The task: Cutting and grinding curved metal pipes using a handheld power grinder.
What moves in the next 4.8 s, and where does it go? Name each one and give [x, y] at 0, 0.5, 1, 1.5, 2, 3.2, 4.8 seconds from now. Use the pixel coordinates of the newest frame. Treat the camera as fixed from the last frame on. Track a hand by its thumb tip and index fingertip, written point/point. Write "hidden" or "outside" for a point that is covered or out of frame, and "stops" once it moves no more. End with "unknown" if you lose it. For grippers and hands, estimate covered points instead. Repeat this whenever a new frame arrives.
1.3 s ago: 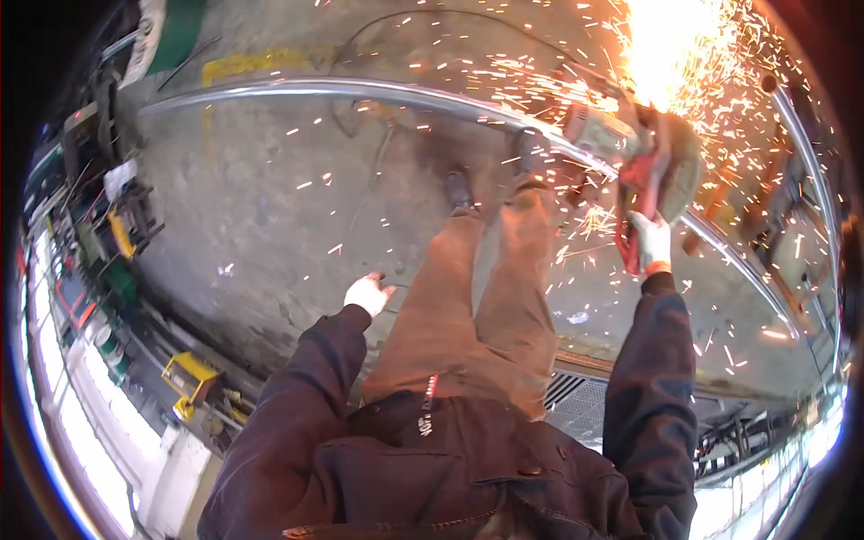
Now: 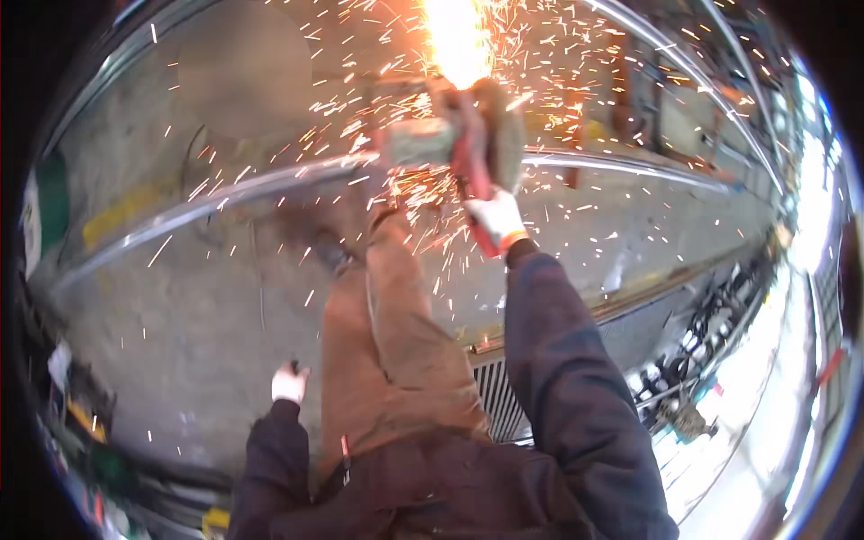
abrasive cut-off saw with red handle: [467, 143] [462, 145] [462, 142] [459, 153] stops
left hand: [307, 369]/[295, 363] [298, 374]/[286, 364] [295, 367]/[284, 358] [295, 362]/[282, 355] [295, 364]/[282, 356] [286, 363]/[276, 354] [280, 356]/[271, 344]
right hand: [470, 201]/[476, 196] [468, 207]/[474, 198] [464, 212]/[469, 201] [457, 207]/[464, 200] [458, 212]/[463, 200] stops

